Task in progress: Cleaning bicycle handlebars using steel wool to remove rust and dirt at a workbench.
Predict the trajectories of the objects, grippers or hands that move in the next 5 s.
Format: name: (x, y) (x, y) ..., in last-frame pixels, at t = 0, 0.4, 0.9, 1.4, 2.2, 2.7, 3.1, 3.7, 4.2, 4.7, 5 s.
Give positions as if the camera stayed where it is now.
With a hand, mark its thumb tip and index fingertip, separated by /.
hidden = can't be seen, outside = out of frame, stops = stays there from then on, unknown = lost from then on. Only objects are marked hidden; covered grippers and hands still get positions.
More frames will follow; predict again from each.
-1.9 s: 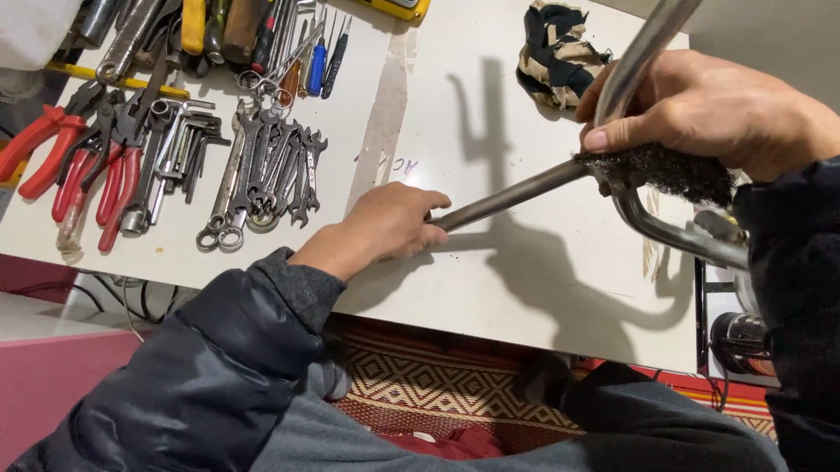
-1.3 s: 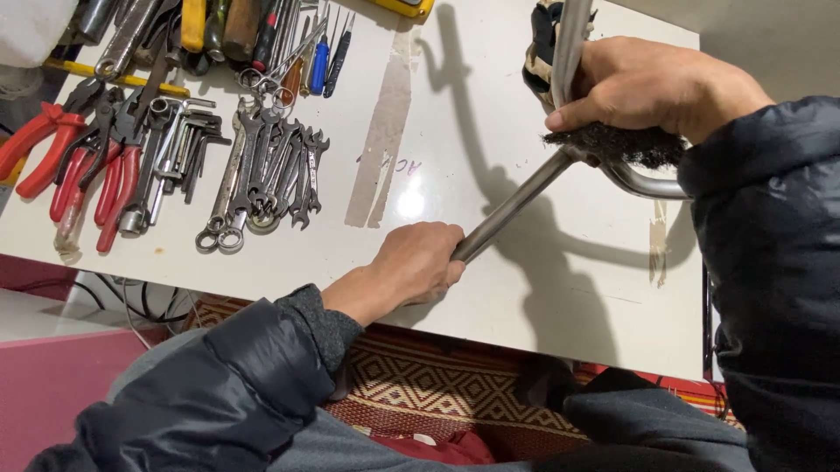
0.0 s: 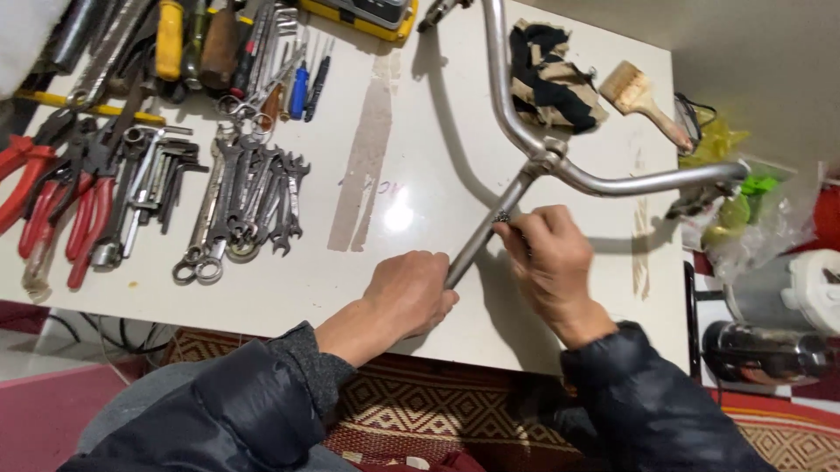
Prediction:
dark steel wool pad: (509, 228) (519, 242) (511, 195) (523, 176) (525, 171) (523, 178) (510, 192) (536, 170) (555, 159) (561, 187) (557, 185)
left hand: (444, 297)/(432, 285) (472, 274)/(459, 251) (487, 257)/(485, 214) (485, 257)/(483, 220) (481, 255)/(481, 223) (483, 254)/(480, 222) (481, 252)/(474, 228) stops
right hand: (500, 224)/(515, 230) (516, 247)/(520, 224) (504, 216)/(503, 200) (521, 202)/(516, 181) (520, 190)/(517, 173) (522, 204)/(520, 181) (510, 217)/(508, 193) (541, 201)/(539, 177) (564, 183)/(562, 161) (540, 178)/(552, 154) (548, 176)/(548, 165)

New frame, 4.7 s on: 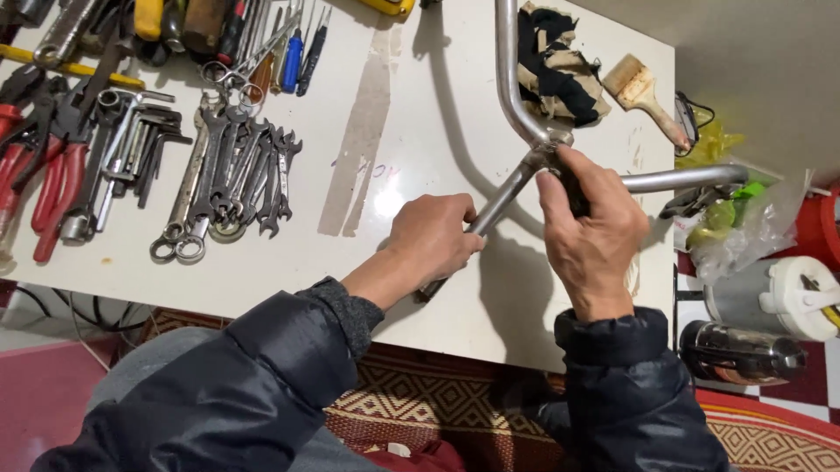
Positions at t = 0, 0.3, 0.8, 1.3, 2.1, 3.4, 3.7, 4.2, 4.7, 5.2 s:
dark steel wool pad: (567, 181) (561, 178) (562, 170) (569, 189) (557, 156) (578, 192) (578, 172) (553, 172) (560, 165) (573, 171)
right hand: (546, 170)/(560, 146) (553, 169)/(554, 157) (554, 176)/(551, 163) (566, 198)/(573, 181) (552, 162)/(548, 155) (560, 190)/(572, 173) (555, 155)/(556, 140) (533, 151)/(533, 154) (534, 142)/(544, 147) (550, 148)/(555, 153)

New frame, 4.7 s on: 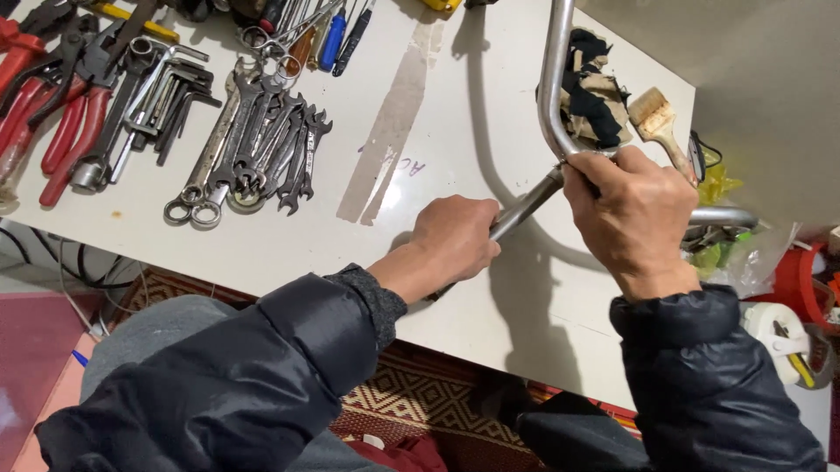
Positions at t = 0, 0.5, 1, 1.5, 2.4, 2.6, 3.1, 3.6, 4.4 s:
metal bicycle handlebar with stem: (564, 163) (570, 166) (570, 165) (568, 164) (575, 165) stops
dark steel wool pad: (589, 184) (601, 192) (597, 189) (596, 180) (593, 163) (599, 199) (590, 211) (595, 191) (583, 212)
right hand: (567, 158)/(576, 164) (582, 166)/(586, 172) (578, 167)/(583, 172) (572, 172)/(574, 175) (592, 164)/(590, 169) (599, 202)/(606, 188) (584, 205)/(590, 204) (597, 195)/(590, 192) (581, 210)/(582, 200)

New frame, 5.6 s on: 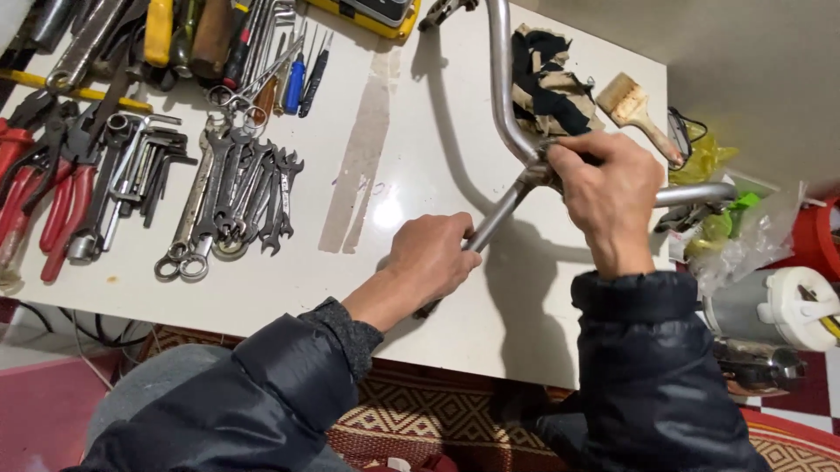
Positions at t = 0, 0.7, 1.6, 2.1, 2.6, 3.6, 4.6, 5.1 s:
metal bicycle handlebar with stem: (538, 169) (540, 167) (536, 170) (537, 172) (537, 174) (597, 156) (578, 179) (591, 200)
dark steel wool pad: (558, 157) (562, 169) (545, 150) (558, 187) (566, 179) (648, 160) (613, 185) (594, 192)
left hand: (476, 264)/(467, 243) (470, 263)/(466, 242) (473, 263)/(467, 243) (472, 263)/(466, 243) (507, 193)/(486, 176) (580, 54)/(568, 55) (652, 22)/(600, 76) (693, 83)/(587, 136)
right hand: (555, 146)/(560, 133) (562, 153)/(575, 117) (545, 141)/(557, 168) (583, 150)/(582, 155) (554, 204)/(576, 144) (612, 191)/(663, 120) (614, 198)/(631, 134) (584, 181)/(581, 159)

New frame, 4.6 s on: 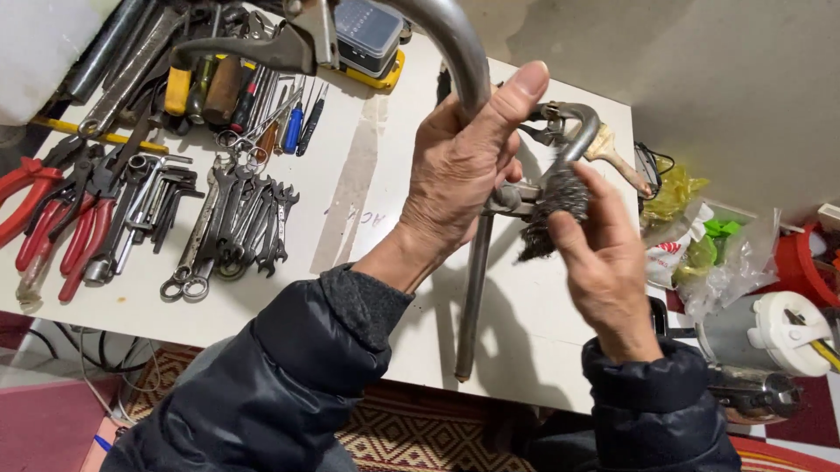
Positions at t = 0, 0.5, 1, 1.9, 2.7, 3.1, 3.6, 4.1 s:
metal bicycle handlebar with stem: (505, 198) (515, 214) (521, 213) (512, 214) (510, 221) (509, 218) (507, 220) (515, 222)
dark steel wool pad: (556, 206) (542, 213) (555, 218) (547, 230) (553, 245) (563, 234) (542, 229) (551, 235)
left hand: (539, 79)/(516, 118) (579, 122)/(507, 163) (590, 130)/(533, 175) (590, 139)/(542, 182) (600, 142)/(598, 183) (597, 146)/(593, 183) (574, 140)/(529, 182) (591, 137)/(557, 190)
right hand: (555, 217)/(570, 163) (532, 203)/(530, 185) (546, 202)/(550, 177) (530, 244)/(534, 221) (541, 224)/(548, 196) (556, 210)/(548, 198) (521, 237)/(527, 215) (534, 231)/(534, 218)

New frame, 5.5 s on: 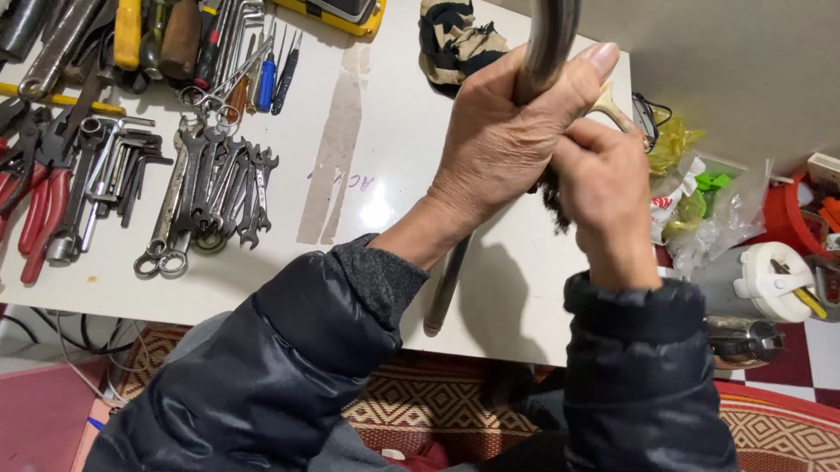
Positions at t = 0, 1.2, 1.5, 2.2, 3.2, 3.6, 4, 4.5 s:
metal bicycle handlebar with stem: (512, 164) (519, 159) (525, 162) (529, 151) (541, 154) (537, 162) (535, 166) (535, 171)
dark steel wool pad: (554, 197) (541, 179) (535, 189) (534, 175) (528, 195) (540, 208) (530, 203) (517, 219)
left hand: (611, 59)/(539, 116) (597, 58)/(534, 116) (589, 55)/(531, 113) (604, 55)/(541, 116) (606, 58)/(545, 114) (583, 47)/(548, 105) (602, 58)/(543, 116) (611, 61)/(536, 117)
right hand: (540, 138)/(539, 159) (535, 170)/(549, 144) (563, 157)/(558, 192) (535, 178)/(549, 154) (542, 178)/(545, 167) (559, 199)/(575, 170) (508, 212)/(516, 198) (512, 202)/(513, 190)

